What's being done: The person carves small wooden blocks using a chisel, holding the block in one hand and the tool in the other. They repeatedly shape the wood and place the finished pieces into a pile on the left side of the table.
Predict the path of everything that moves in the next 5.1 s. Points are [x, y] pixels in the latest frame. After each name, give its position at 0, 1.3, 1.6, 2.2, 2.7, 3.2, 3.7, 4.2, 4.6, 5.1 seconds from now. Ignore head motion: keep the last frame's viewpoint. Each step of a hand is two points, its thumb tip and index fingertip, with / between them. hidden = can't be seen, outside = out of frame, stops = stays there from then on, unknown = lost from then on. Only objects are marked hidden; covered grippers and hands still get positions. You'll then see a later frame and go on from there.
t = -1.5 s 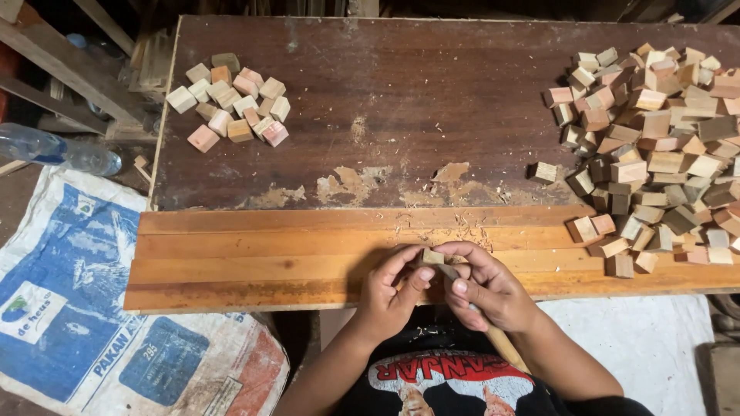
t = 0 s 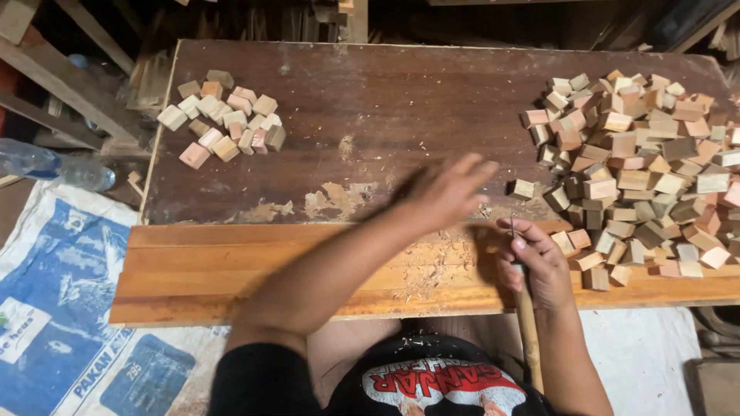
wooden-handled chisel: [525, 306] [473, 336] [472, 336] [480, 336] [484, 339] [478, 344] [493, 341] [490, 330] [491, 327] [474, 325]
brown wooden block: [523, 188] [426, 257] [424, 259] [426, 266] [429, 276] [427, 276] [435, 282] [438, 276] [436, 272] [423, 259]
left hand: [488, 201]/[499, 167] [426, 273]/[419, 255] [425, 276]/[415, 260] [426, 280]/[419, 262] [426, 290]/[425, 267] [431, 289]/[425, 263] [444, 292]/[436, 265] [445, 292]/[431, 265] [440, 288]/[432, 266] [422, 277]/[416, 256]
right hand: [517, 242]/[507, 223] [441, 289]/[433, 249] [438, 291]/[428, 250] [449, 291]/[437, 253] [458, 295]/[444, 258] [449, 305]/[434, 268] [465, 299]/[446, 269] [462, 293]/[444, 270] [462, 291]/[447, 269] [442, 291]/[424, 257]

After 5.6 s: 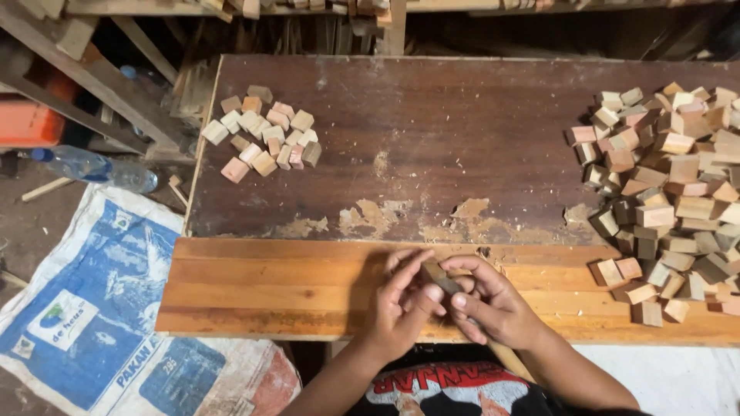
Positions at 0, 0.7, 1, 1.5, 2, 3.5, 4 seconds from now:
wooden-handled chisel: [486, 335] [507, 353] [504, 342] [500, 344] [498, 347] [498, 358] [499, 346]
brown wooden block: [431, 268] [452, 284] [446, 283] [441, 274] [437, 291] [442, 278] [441, 277]
left hand: [435, 290]/[434, 253] [450, 303]/[447, 279] [445, 302]/[439, 279] [427, 287]/[434, 266] [442, 306]/[432, 277] [441, 297]/[438, 274] [445, 298]/[440, 285]
right hand: [455, 300]/[441, 270] [470, 316]/[450, 273] [469, 306]/[445, 274] [462, 301]/[442, 269] [466, 303]/[446, 284] [456, 311]/[444, 267] [463, 303]/[446, 269]

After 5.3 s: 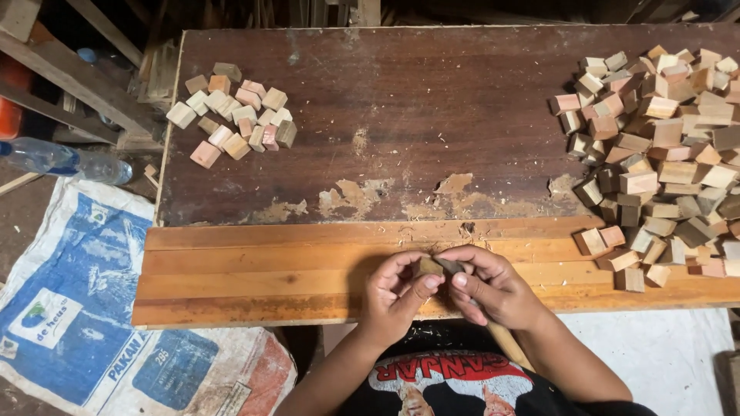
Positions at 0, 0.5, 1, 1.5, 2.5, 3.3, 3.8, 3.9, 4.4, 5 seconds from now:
wooden-handled chisel: [489, 321] [487, 324] [491, 317] [486, 333] [491, 324] [487, 326] [486, 325] [491, 317] [498, 300] [527, 295]
brown wooden block: [429, 267] [424, 269] [430, 265] [430, 268] [422, 253] [423, 269] [426, 271] [438, 293] [342, 199] [279, 147]
left hand: [434, 283]/[432, 262] [430, 285]/[430, 266] [431, 280]/[427, 256] [432, 290]/[420, 262] [411, 267]/[427, 243] [430, 282]/[422, 257] [431, 284]/[419, 259] [444, 312]/[436, 287] [343, 213]/[336, 196] [336, 151]/[336, 142]
right hand: [457, 281]/[438, 261] [455, 285]/[435, 264] [460, 279]/[444, 257] [451, 300]/[428, 255] [460, 283]/[438, 247] [456, 282]/[438, 262] [457, 286]/[440, 264] [459, 276]/[442, 251] [459, 246]/[447, 228] [507, 231]/[502, 215]

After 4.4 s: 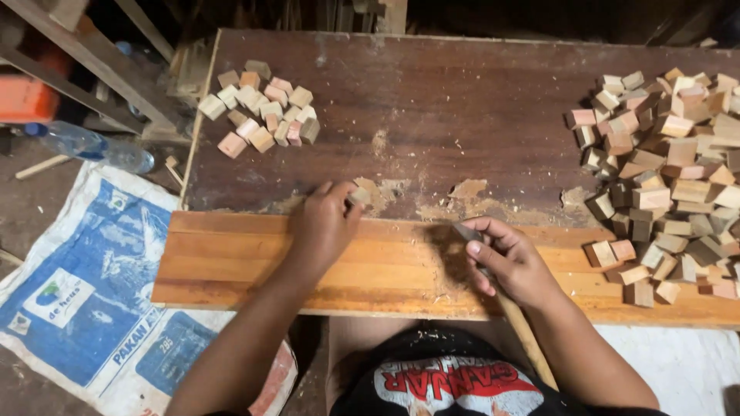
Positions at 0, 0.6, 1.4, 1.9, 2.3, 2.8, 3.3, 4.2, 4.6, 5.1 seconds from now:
wooden-handled chisel: [508, 305] [537, 303] [585, 315] [510, 318] [501, 331] [508, 324] [499, 325] [498, 337] [504, 330] [499, 329]
brown wooden block: [360, 198] [303, 145] stops
pink wooden block: [580, 118] [580, 118] [521, 175] [471, 240] [452, 245] [453, 246] [452, 248] [449, 265] [449, 262] [447, 255]
left hand: [359, 211]/[354, 193] [357, 150]/[358, 142] [502, 194]/[511, 169] [470, 264]/[468, 230] [449, 268]/[447, 245] [448, 272]/[442, 243] [450, 273]/[444, 246] [445, 281]/[437, 257] [445, 278]/[437, 255] [455, 285]/[439, 250]
right hand: [472, 249]/[460, 232] [520, 239]/[516, 223] [580, 252]/[574, 231] [482, 269]/[469, 246] [466, 284]/[458, 245] [479, 278]/[466, 247] [466, 280]/[453, 246] [468, 296]/[456, 264] [482, 286]/[466, 257] [472, 284]/[458, 259]

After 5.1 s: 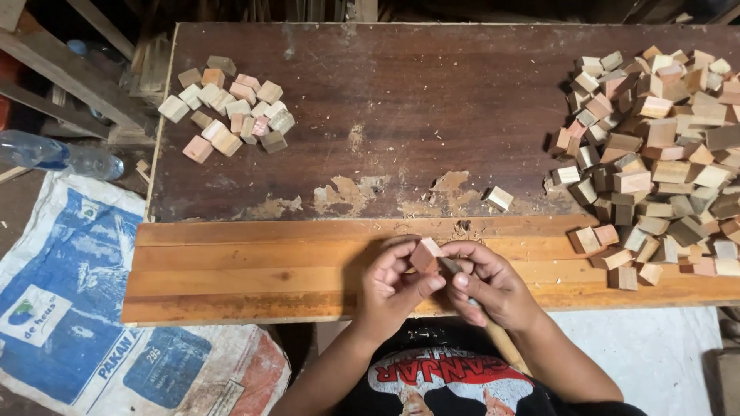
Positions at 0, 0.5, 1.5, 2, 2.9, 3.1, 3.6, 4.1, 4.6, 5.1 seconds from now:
wooden-handled chisel: [486, 322] [482, 327] [490, 319] [481, 326] [482, 332] [484, 333] [501, 320] [482, 332] [483, 326] [486, 332]
pink wooden block: [425, 254] [430, 255] [434, 265] [416, 266] [421, 276] [421, 279] [421, 285] [423, 254] [426, 255] [433, 262]
left hand: [439, 280]/[421, 245] [436, 277]/[426, 249] [433, 286]/[433, 257] [434, 278]/[431, 256] [438, 296]/[427, 268] [433, 297]/[422, 271] [430, 301]/[424, 269] [426, 278]/[418, 250] [430, 272]/[419, 254] [431, 280]/[420, 251]
right hand: [457, 278]/[441, 253] [450, 289]/[432, 242] [458, 275]/[440, 251] [450, 288]/[434, 258] [451, 294]/[433, 270] [452, 293]/[435, 272] [471, 278]/[450, 254] [445, 287]/[432, 248] [448, 278]/[431, 245] [456, 292]/[434, 251]

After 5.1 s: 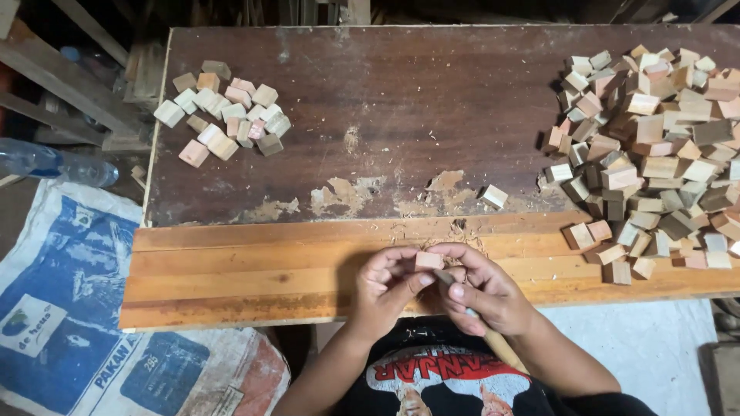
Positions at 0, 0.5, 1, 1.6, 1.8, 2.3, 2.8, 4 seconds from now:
wooden-handled chisel: [483, 328] [488, 326] [486, 316] [480, 328] [477, 330] [479, 330] [480, 331] [495, 311]
left hand: [428, 279]/[416, 251] [427, 285]/[421, 259] [421, 278]/[420, 249] [435, 280]/[420, 252] [428, 284]/[419, 254] [425, 284]/[420, 258] [424, 285]/[419, 257] [432, 290]/[436, 261]
right hand: [452, 290]/[430, 250] [459, 288]/[436, 253] [460, 278]/[442, 257] [447, 292]/[429, 248] [445, 295]/[427, 250] [445, 293]/[428, 254] [446, 294]/[427, 256] [472, 261]/[457, 238]

